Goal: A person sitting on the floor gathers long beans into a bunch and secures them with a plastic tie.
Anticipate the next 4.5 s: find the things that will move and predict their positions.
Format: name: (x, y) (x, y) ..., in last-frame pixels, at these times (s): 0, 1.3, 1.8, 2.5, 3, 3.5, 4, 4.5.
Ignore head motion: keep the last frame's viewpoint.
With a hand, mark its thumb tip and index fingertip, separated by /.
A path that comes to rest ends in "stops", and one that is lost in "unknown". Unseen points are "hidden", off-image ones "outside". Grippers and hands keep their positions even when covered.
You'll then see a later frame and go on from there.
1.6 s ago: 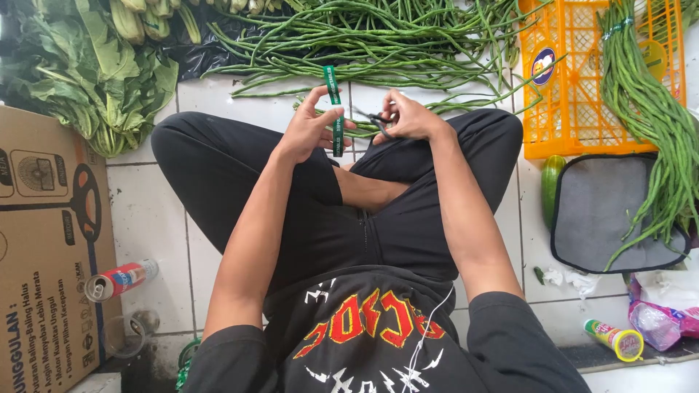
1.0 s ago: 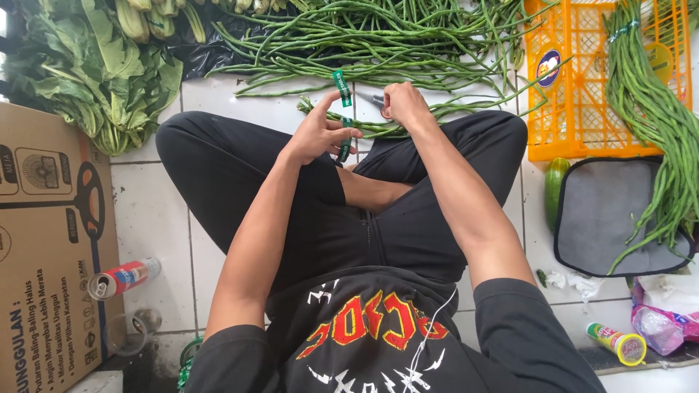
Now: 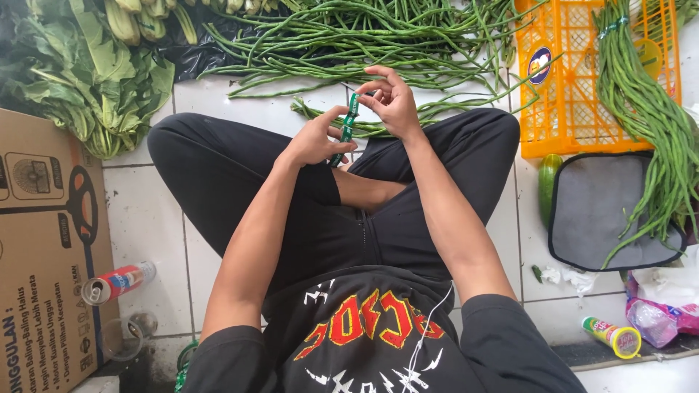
roll of green tape: (341, 151) (336, 157) (311, 121) (226, 116) (239, 116) stops
green printed tape strip: (352, 112) (352, 114) (374, 72) (367, 70) (364, 76) (350, 98) (347, 101) hidden
bunch of long beans: (377, 128) (377, 128) (377, 128) (377, 128) (364, 128) (351, 125) (357, 98) (345, 109)
left hand: (351, 151)/(352, 115) (348, 150)/(350, 116) (320, 130)/(310, 87) (257, 110)/(253, 106) (326, 128)/(330, 106) (331, 115)/(336, 106) (336, 85)/(306, 30) (332, 85)/(356, 82)
right hand: (357, 101)/(366, 71) (357, 100)/(361, 81) (389, 75)/(402, 55) (360, 97)/(371, 67) (354, 110)/(365, 73) (338, 145)/(341, 107) (355, 110)/(357, 108) (345, 118)/(351, 114)

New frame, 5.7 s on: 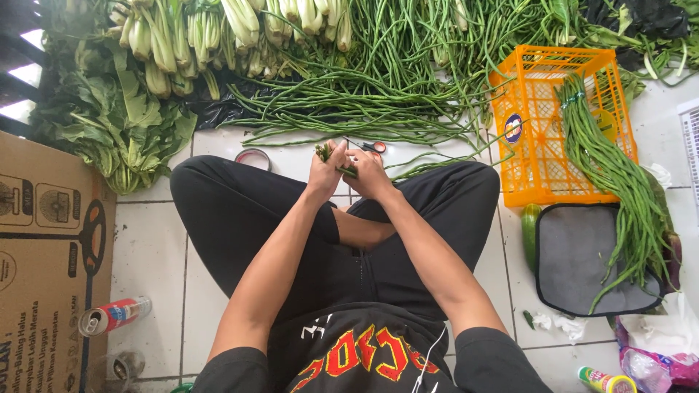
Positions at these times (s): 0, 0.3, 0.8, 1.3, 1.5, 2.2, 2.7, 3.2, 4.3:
left hand: (341, 143)/(335, 158) (329, 139)/(336, 150) (354, 144)/(350, 149) (351, 137)/(355, 171) (344, 136)/(350, 168) (310, 132)/(319, 162) (298, 127)/(314, 154) (320, 131)/(322, 157) (307, 134)/(321, 163)

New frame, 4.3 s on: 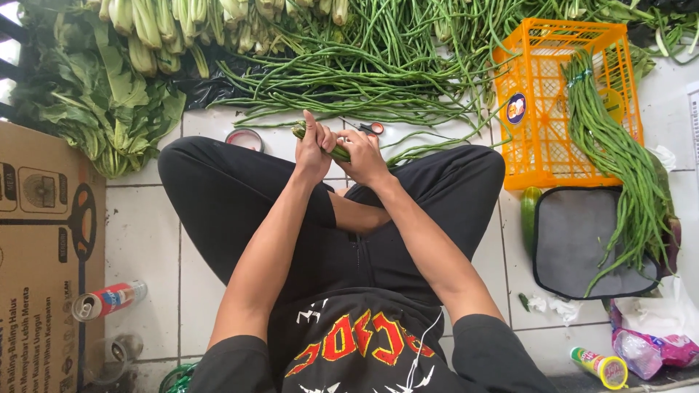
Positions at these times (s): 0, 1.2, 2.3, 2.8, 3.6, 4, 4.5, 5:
green printed tape strip: hidden hidden hidden (337, 154) (332, 162) (331, 165) (331, 168) (331, 171)
left hand: (300, 114)/(316, 145) (327, 122)/(332, 116) (321, 124)/(312, 120) (319, 118)/(302, 102) (352, 137)/(348, 128) (336, 124)/(339, 129) (304, 113)/(324, 142) (329, 123)/(328, 143)
right hand: (331, 159)/(337, 150) (336, 155)/(344, 157) (338, 152)/(346, 152) (335, 152)/(344, 153) (333, 160)/(339, 155) (331, 159)/(341, 163) (333, 166)/(339, 161) (340, 166)/(343, 169)

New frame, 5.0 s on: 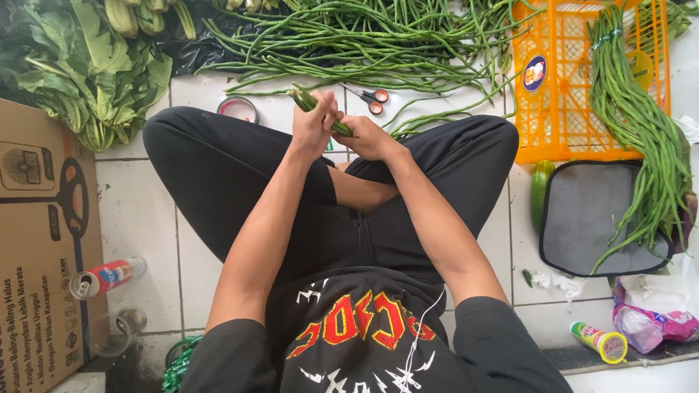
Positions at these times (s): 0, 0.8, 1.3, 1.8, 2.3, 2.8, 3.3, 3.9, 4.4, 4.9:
green printed tape strip: (329, 144) (327, 144) (339, 110) (344, 90) (328, 96) (325, 100) (324, 99) (326, 99) (327, 105) (327, 106)
left hand: (326, 91)/(325, 113) (293, 80)/(313, 115) (285, 79)/(303, 111) (289, 84)/(304, 113) (289, 83)/(307, 110) (290, 84)/(305, 113) (289, 84)/(307, 112) (294, 83)/(312, 117) (312, 86)/(341, 96) (315, 86)/(334, 112)
right hand: (339, 139)/(342, 142) (335, 138)/(341, 140) (337, 129)/(347, 102) (347, 103)/(373, 71) (329, 112)/(361, 65) (325, 117)/(350, 74) (321, 119)/(345, 78) (317, 122)/(338, 80) (318, 120)/(344, 80) (320, 131)/(341, 82)

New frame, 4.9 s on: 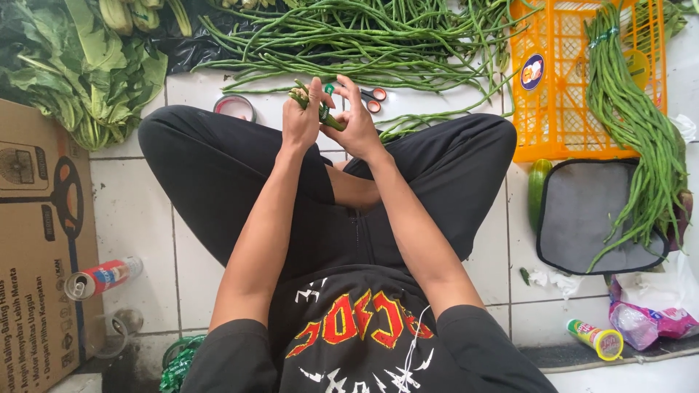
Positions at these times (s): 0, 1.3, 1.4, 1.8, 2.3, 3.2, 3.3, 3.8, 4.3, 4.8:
bunch of long beans: (333, 122) (335, 100) (335, 100) (336, 101) (342, 97) (334, 96) (331, 94) (327, 95) (324, 93) (337, 94)
left hand: (314, 82)/(333, 109) (347, 111)/(335, 107) (347, 113)/(335, 110) (339, 114)/(328, 114) (337, 110)/(331, 111) (340, 106)/(329, 111) (340, 106)/(329, 113) (338, 104)/(325, 115) (338, 103)/(323, 114) (331, 97)/(322, 99)
right hand: (319, 128)/(340, 77) (337, 114)/(348, 131) (337, 113)/(348, 132) (337, 113)/(348, 132) (341, 110)/(350, 129) (336, 111)/(344, 120) (336, 111)/(342, 119) (332, 113)/(339, 119) (330, 116)/(335, 120) (337, 110)/(342, 120)

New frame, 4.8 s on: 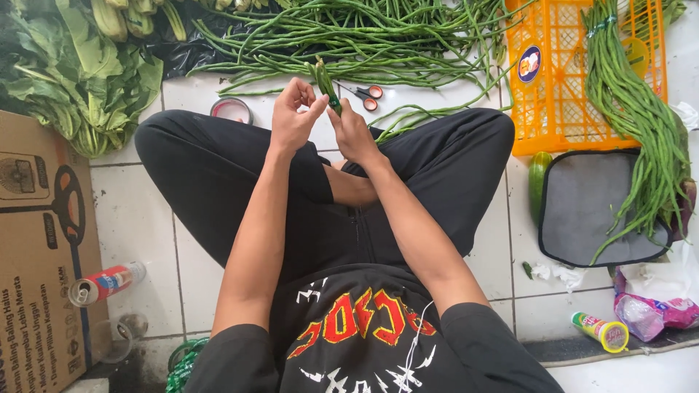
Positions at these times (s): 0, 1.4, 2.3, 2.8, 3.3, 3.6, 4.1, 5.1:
bunch of long beans: (330, 93) (327, 110) (429, 42) (540, 83) (616, 112) (652, 125) (632, 103) hidden
left hand: (324, 96)/(315, 98) (320, 98)/(328, 93) (370, 144)/(368, 144) (377, 156)/(373, 151) (374, 151)/(376, 140) (367, 145)/(370, 132) stops
right hand: (331, 109)/(336, 118) (321, 123)/(316, 122) (437, 47)/(413, 39) unknown

